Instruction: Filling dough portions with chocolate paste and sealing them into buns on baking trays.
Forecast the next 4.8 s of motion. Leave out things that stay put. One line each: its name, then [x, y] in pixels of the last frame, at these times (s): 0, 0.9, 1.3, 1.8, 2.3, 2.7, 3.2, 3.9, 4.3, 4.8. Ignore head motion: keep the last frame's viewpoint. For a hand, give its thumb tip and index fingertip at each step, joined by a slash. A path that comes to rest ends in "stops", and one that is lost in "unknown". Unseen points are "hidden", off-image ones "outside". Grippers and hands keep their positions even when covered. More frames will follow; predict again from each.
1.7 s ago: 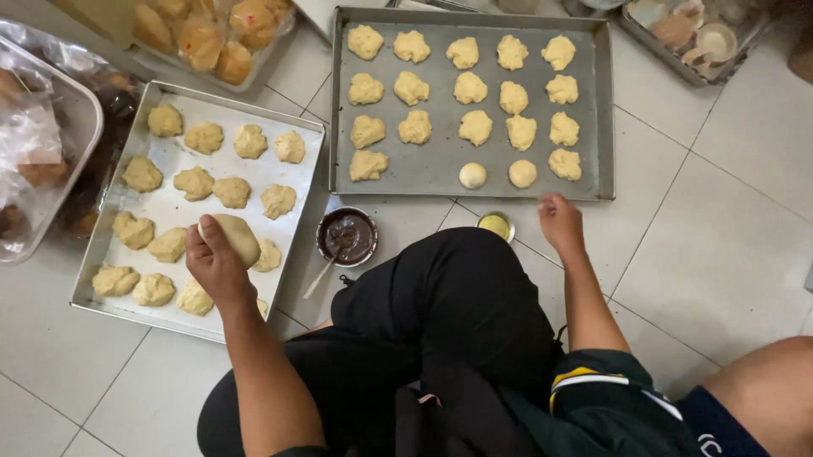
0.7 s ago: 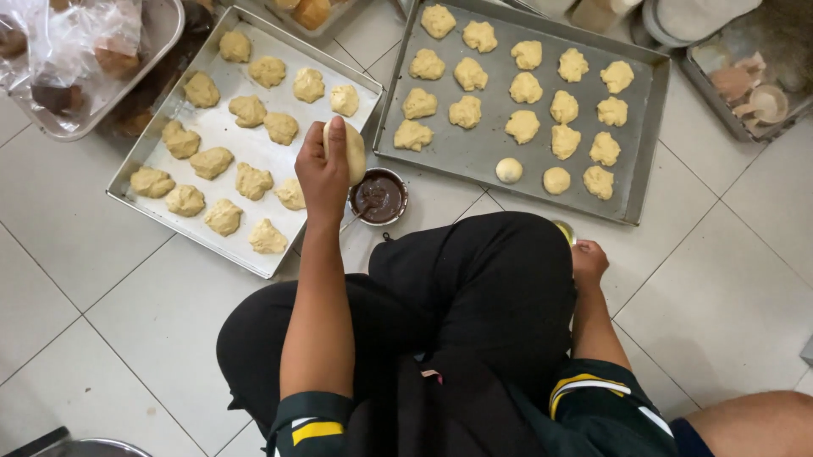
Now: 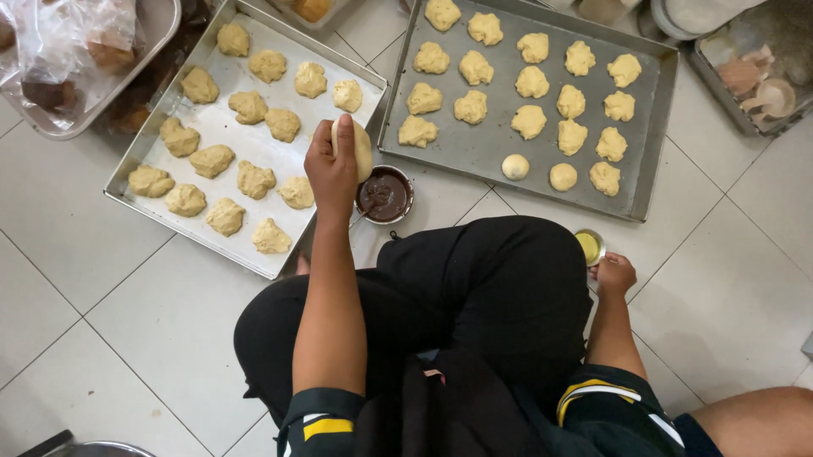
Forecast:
pale dough portion: [360, 151] [393, 160] [408, 157] [378, 163] [401, 171] [377, 160] [399, 152] [397, 174] [377, 170] [393, 181]
left hand: [344, 118]/[355, 144] [388, 134]/[391, 155] [392, 145]/[395, 157] [360, 150]/[369, 138] [398, 160]/[400, 145] [362, 152]/[368, 157] [396, 159]/[391, 144] [401, 187]/[405, 171] [362, 160]/[365, 159] [383, 170]/[386, 163]
right hand: [605, 261]/[607, 254] [466, 142]/[446, 119] [417, 142]/[416, 144] [365, 214]/[366, 177] [399, 154]/[401, 155] [392, 180]/[393, 150] [416, 148]/[403, 147] [406, 169]/[395, 161] [383, 190]/[385, 146] [393, 173]/[396, 159]

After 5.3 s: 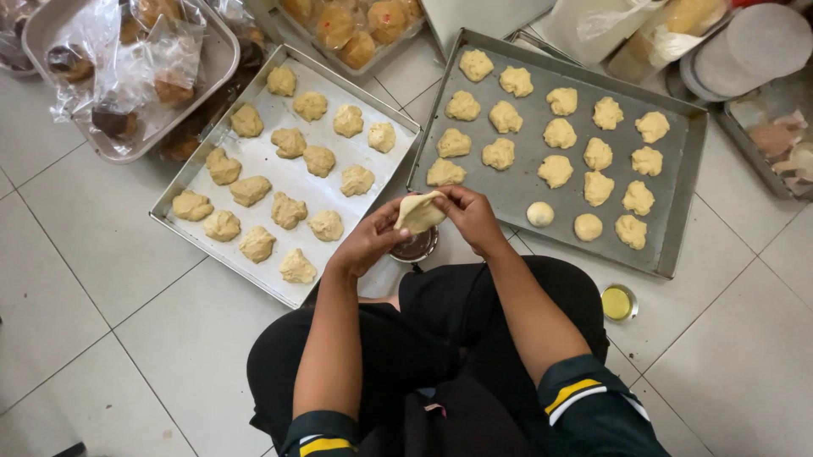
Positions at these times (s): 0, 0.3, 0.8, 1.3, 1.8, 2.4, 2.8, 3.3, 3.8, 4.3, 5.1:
pale dough portion: [419, 212] [412, 229] [389, 215] [411, 231] [393, 218] [347, 197] [352, 203] stops
metal spoon: [377, 262] [377, 262] [377, 262] [377, 262] [377, 262] [374, 251] [407, 236] [414, 237] [433, 231] [451, 214] [454, 210]
left hand: [408, 236]/[409, 196] [431, 244]/[431, 204] [374, 195]/[387, 186] [411, 210]/[415, 196] [380, 199]/[386, 206] [321, 185]/[336, 181] [329, 187]/[340, 183] [330, 185]/[337, 184] [326, 187]/[334, 188] stops
right hand: [435, 199]/[431, 194] [424, 225]/[414, 218] [386, 275]/[376, 222] [416, 215]/[417, 204] [434, 186]/[416, 190] [386, 258]/[373, 253] [406, 232]/[407, 231] [415, 231]/[413, 231] [455, 218]/[443, 222] [487, 198]/[474, 203] [497, 197]/[482, 199]

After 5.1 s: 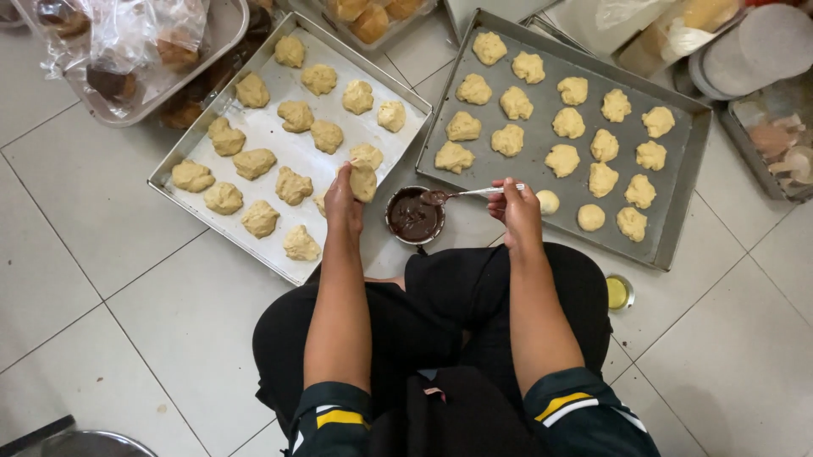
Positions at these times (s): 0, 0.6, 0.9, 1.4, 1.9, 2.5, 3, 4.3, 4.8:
pale dough portion: [362, 183] [392, 193] [394, 191] [393, 190] [392, 193] [371, 180] [417, 209] [409, 193] [427, 187]
metal spoon: [471, 192] [446, 185] [432, 194] [432, 196] [454, 190] [436, 206] hidden [504, 213] [504, 213]
left hand: [344, 164]/[346, 168] [377, 168]/[383, 178] [377, 168]/[383, 178] [376, 168]/[384, 177] [374, 170]/[383, 179] [349, 161]/[364, 163] [416, 182]/[417, 165] [400, 171]/[410, 166] [408, 167]/[429, 178]
right hand: [513, 182]/[497, 184] [485, 174]/[471, 178] [449, 199]/[438, 198] [449, 208]/[437, 205] [502, 196]/[483, 193] [441, 199]/[442, 195] [433, 193]/[424, 178] [424, 198]/[415, 192] [427, 203]/[415, 196]

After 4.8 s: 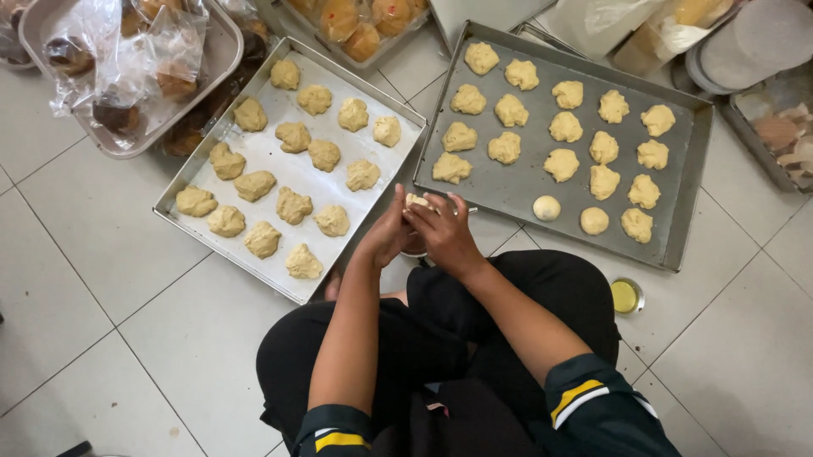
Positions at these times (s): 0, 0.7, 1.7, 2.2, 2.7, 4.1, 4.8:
pale dough portion: [417, 203] [441, 197] [440, 200] [430, 207] [436, 204] [429, 212] [423, 214]
left hand: [397, 185]/[420, 194] [413, 190]/[435, 177] [427, 201]/[430, 189] [427, 195]/[423, 190] [426, 200]/[427, 187] [425, 200]/[431, 190] [422, 204]/[423, 197]
right hand: [416, 219]/[405, 213] [436, 197]/[453, 188] [442, 193]/[444, 192] [434, 199]/[441, 187] [446, 195]/[433, 192] [439, 206]/[430, 199] [429, 217]/[423, 201]

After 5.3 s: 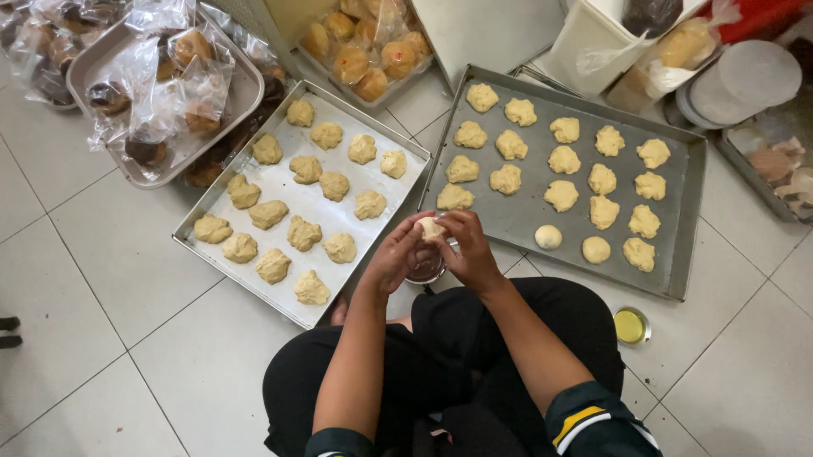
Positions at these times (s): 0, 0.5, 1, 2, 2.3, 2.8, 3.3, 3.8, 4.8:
pale dough portion: [431, 228] [428, 230] [429, 229] [436, 227] [430, 227] [437, 234] [432, 223] [405, 251] [416, 260]
left hand: [418, 226]/[430, 213] [425, 227]/[428, 213] [414, 226]/[422, 207] [437, 236]/[432, 209] [420, 228]/[427, 211] [421, 231]/[435, 222] [410, 224]/[424, 216] [360, 225]/[402, 195] [341, 229]/[390, 202]
right hand: [430, 238]/[434, 220] [444, 226]/[428, 222] [439, 229]/[433, 227] [450, 219]/[440, 212] [448, 224]/[444, 215] [447, 232]/[439, 218] [417, 241]/[429, 204] [388, 271]/[412, 216] [443, 239]/[409, 222]

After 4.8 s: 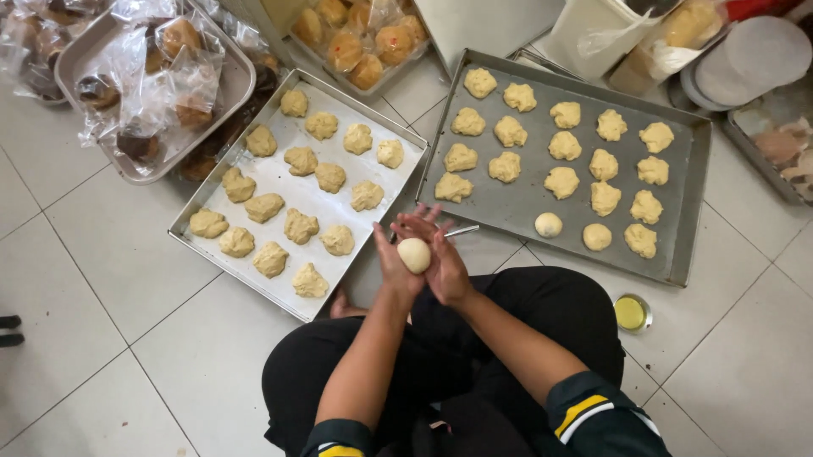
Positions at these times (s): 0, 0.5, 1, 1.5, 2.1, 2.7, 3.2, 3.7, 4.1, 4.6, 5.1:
pale dough portion: [414, 255] [402, 263] [441, 230] [513, 178] [439, 221] [412, 250] [418, 248] stops
left hand: [339, 224]/[388, 196] [341, 230]/[389, 200] [316, 224]/[348, 199] [341, 211]/[364, 197] [393, 225]/[396, 199] [372, 223]/[417, 204] [377, 223]/[422, 211] [387, 219]/[428, 214] [394, 216]/[431, 215] stops
right hand: [441, 233]/[406, 216] [421, 245]/[396, 228] [450, 214]/[435, 208] [511, 172]/[506, 173] [456, 215]/[431, 199] [423, 242]/[419, 229] [435, 240]/[417, 233] [439, 239]/[419, 229] [435, 252]/[419, 245] [434, 250]/[413, 248] [445, 237]/[427, 232]

